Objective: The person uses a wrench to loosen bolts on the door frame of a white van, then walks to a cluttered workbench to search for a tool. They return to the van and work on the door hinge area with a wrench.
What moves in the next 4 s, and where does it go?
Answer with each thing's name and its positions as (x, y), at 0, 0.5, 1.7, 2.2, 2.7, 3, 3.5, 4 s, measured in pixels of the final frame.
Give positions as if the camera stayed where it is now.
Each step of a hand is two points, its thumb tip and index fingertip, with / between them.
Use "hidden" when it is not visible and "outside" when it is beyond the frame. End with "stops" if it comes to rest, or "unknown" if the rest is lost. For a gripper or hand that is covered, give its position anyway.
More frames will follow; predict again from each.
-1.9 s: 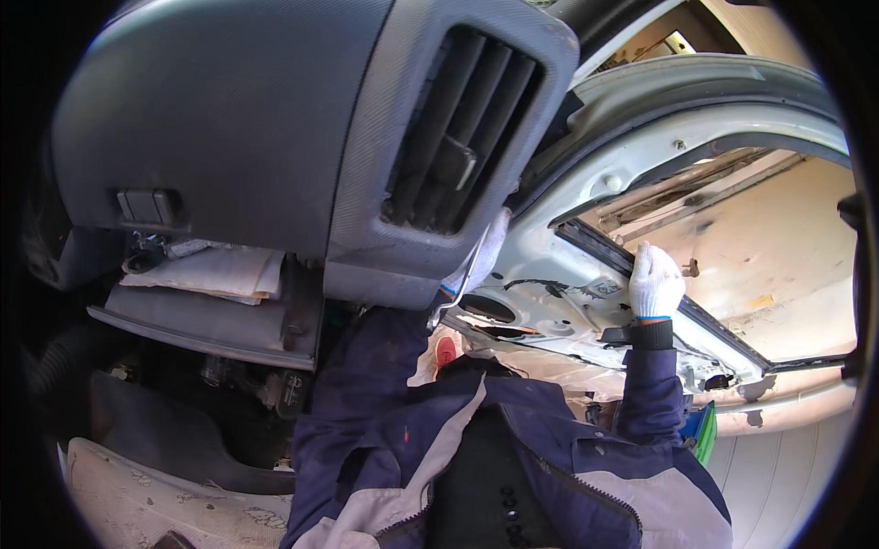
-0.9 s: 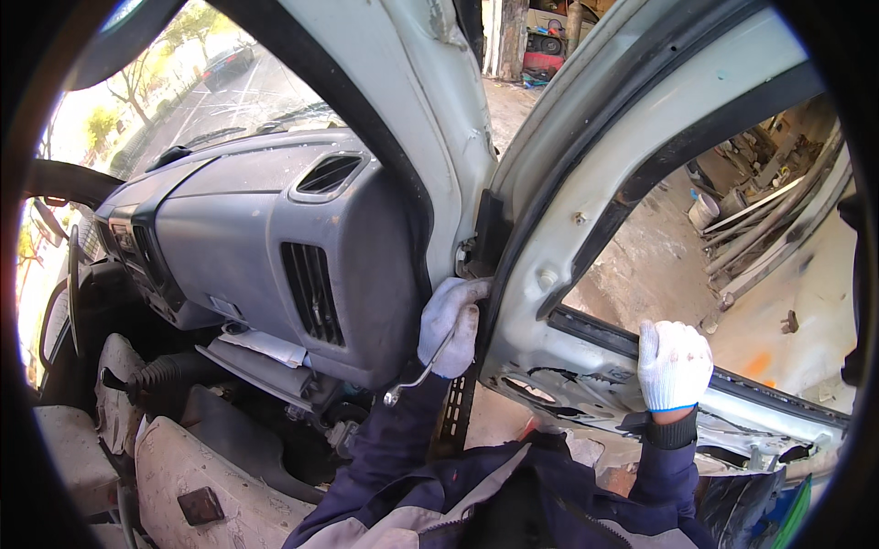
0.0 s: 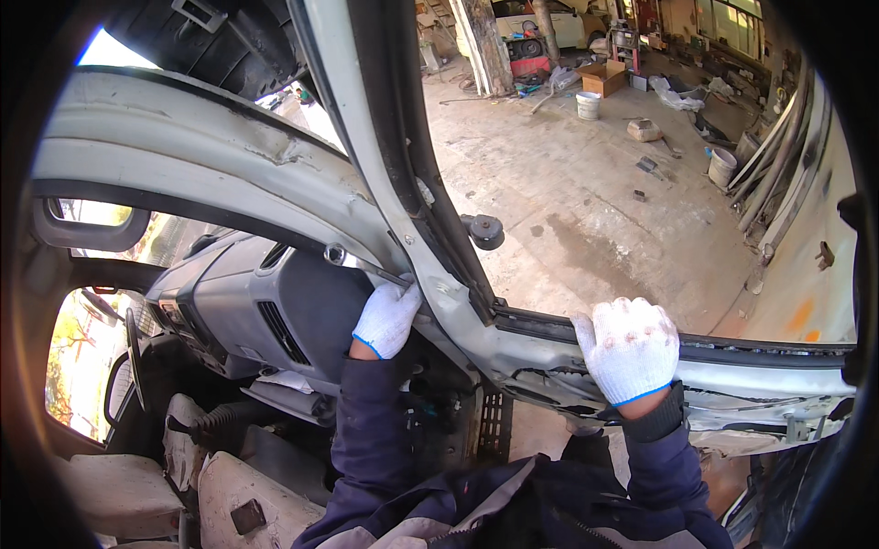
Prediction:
silver offset ring wrench: (369, 268) (360, 290) (402, 366) (418, 369) (416, 368) (413, 371) (353, 290) (359, 270)
white van door: (618, 368) (638, 372) (642, 371) (644, 371) (640, 369) (645, 368) (642, 366) (649, 370)
left hand: (421, 279)/(421, 297) (413, 292)/(411, 293) (425, 321)/(423, 301) (425, 334)/(422, 305) (417, 329)/(427, 309) (417, 330)/(430, 309) (414, 281)/(425, 284) (414, 276)/(423, 278)

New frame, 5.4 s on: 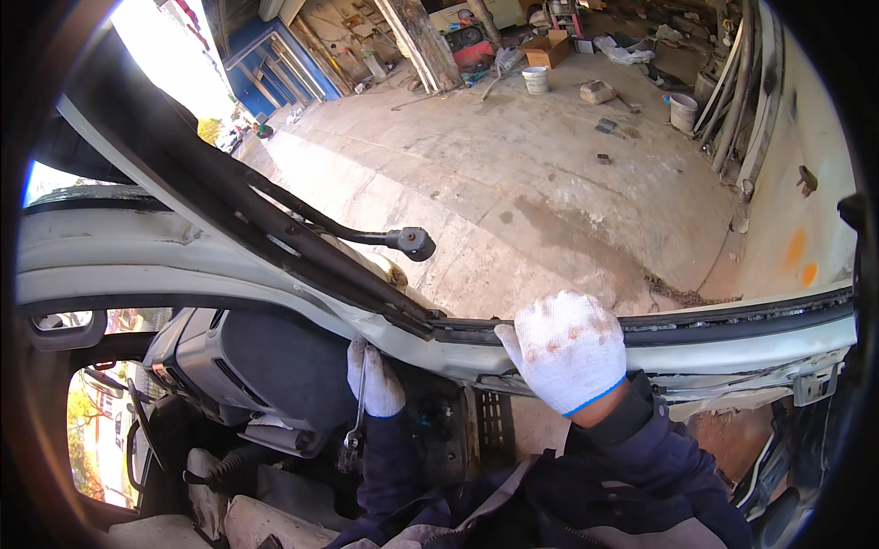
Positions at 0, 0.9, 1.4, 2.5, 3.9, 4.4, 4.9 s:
silver offset ring wrench: (361, 394) (352, 390) (352, 399) (340, 397) (278, 319) (281, 315) (294, 351)
left hand: (368, 350)/(365, 327) (368, 340)/(364, 321) (367, 344)/(363, 327) (365, 346)/(361, 328) (333, 303)/(341, 302) (346, 317)/(356, 318) (345, 324)/(350, 312)

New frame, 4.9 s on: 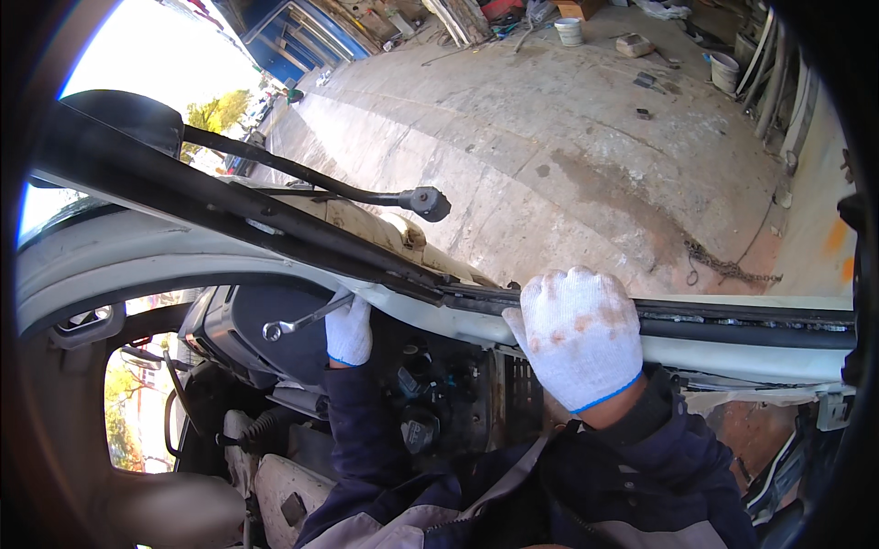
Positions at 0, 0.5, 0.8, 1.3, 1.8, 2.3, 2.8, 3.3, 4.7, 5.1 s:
silver offset ring wrench: (310, 317) (380, 350) (389, 348) (408, 351) (404, 344) (424, 345) (447, 345) (431, 343) (383, 364) (340, 273)
white van door: (646, 354) (525, 344) (533, 346) (529, 343) (544, 341) (568, 339) (580, 339) (576, 342) (569, 345) (568, 347)
left hand: (361, 288)/(367, 275) (394, 301)/(397, 283) (402, 300)/(402, 278) (402, 304)/(405, 277) (399, 300)/(406, 270) (427, 309)/(411, 287) (454, 306)/(433, 284) (442, 310)/(425, 290) (388, 306)/(399, 290) (384, 273)/(389, 259)
right hand: (518, 316)/(541, 301) (532, 301)/(560, 293) (540, 297)/(564, 286) (544, 291)/(567, 287) (549, 288)/(570, 281) (572, 272)/(582, 271) (582, 272)/(595, 275) (578, 274)/(589, 277) (553, 288)/(569, 290) (529, 297)/(555, 302)

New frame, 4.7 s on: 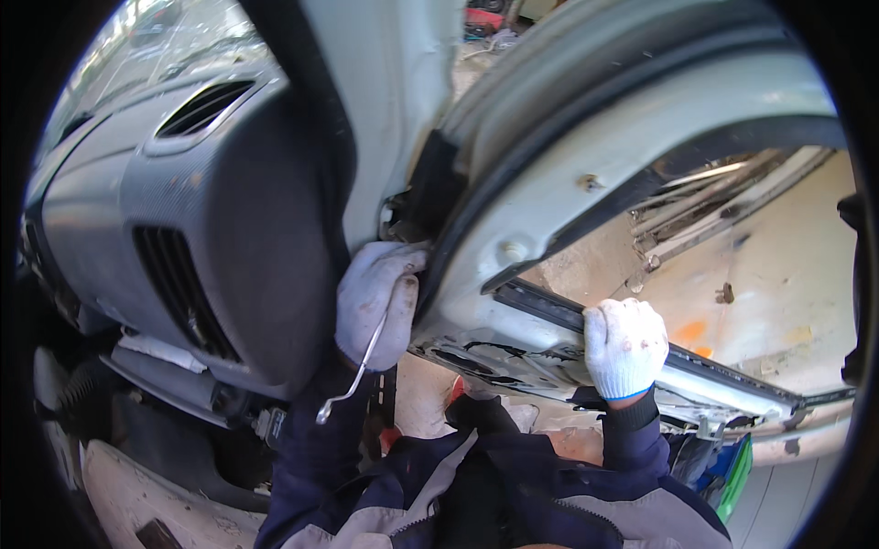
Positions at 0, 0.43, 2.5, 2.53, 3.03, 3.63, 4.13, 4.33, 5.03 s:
silver offset ring wrench: (368, 353) (337, 192) (382, 358) (386, 366) outside (138, 539) outside outside outside
white van door: (593, 360) (605, 363) (567, 362) (568, 367) (563, 343) (546, 333) (555, 337) (548, 347) (625, 428)
left hand: (411, 272)/(422, 254) (394, 220)/(403, 206) (399, 293)/(403, 269) (400, 300)/(404, 278) (247, 514)/(266, 485) (151, 545)/(145, 536) outside outside outside
right hand: (590, 310)/(603, 317) (577, 313)/(598, 324) (584, 306)/(603, 313) (585, 304)/(603, 309) (603, 288)/(610, 279) (592, 285)/(608, 280) (581, 283)/(598, 273) (587, 289)/(595, 273) (636, 427)/(643, 416)

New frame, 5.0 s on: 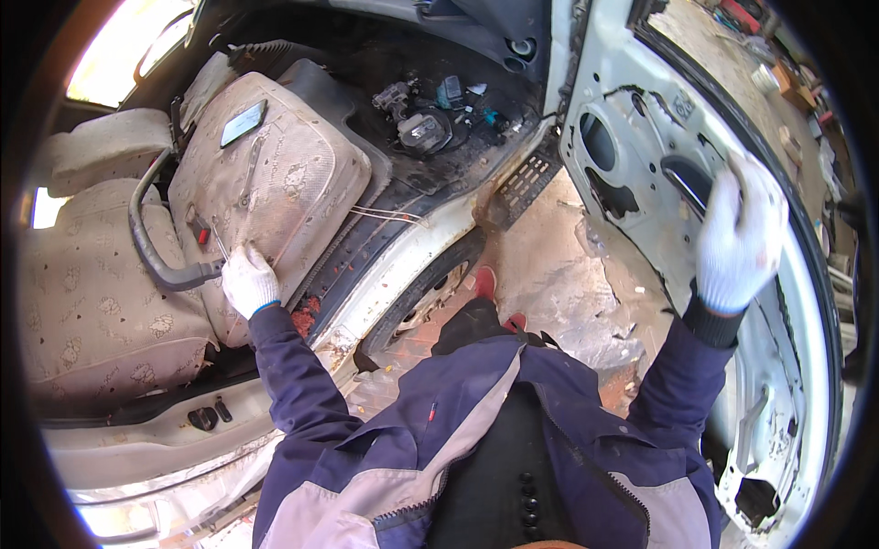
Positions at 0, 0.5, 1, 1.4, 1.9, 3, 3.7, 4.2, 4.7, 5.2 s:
silver offset ring wrench: (221, 244) (220, 235) (225, 266) (225, 266) hidden hidden hidden hidden hidden hidden
white van door: (721, 233) (731, 345) (683, 475) (717, 404) (523, 279) (370, 209) (378, 228) (378, 228) (378, 228) hidden
left hand: (250, 247)/(241, 246) (248, 234)/(237, 230) (362, 342)/(353, 324) (407, 464)/(413, 452) outside/(427, 528) (249, 465)/(223, 478) (526, 384)/(538, 362) (517, 370)/(503, 369) (635, 192)/(620, 196) (680, 127)/(666, 128)
right hand: (731, 182)/(738, 159) (734, 542)/(743, 546) outside outside/(684, 542) outside (484, 444)/(481, 432) (637, 350)/(634, 345) (721, 315)/(716, 317) (749, 315)/(740, 327) (759, 287)/(752, 294)

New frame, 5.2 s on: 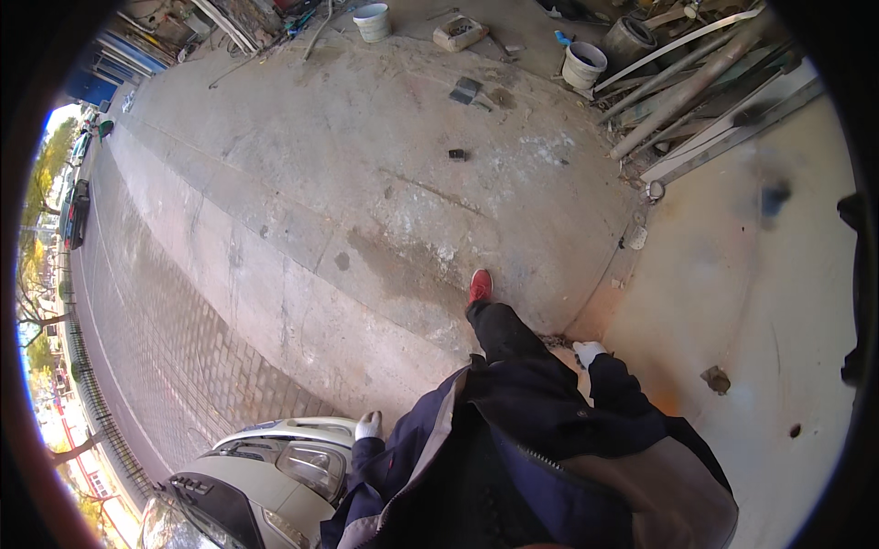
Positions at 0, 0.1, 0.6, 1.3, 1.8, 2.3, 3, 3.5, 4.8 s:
left hand: (377, 411)/(374, 414) (386, 410)/(382, 414) (354, 260)/(352, 270) (389, 111)/(385, 122) (435, 71)/(431, 82) outside/(450, 4) (479, 3)/(475, 11) outside outside
right hand: (573, 341)/(573, 353) (567, 324)/(569, 335) (585, 218)/(582, 226) (588, 141)/(586, 148) (608, 54)/(606, 60) (600, 61)/(604, 65) outside outside outside

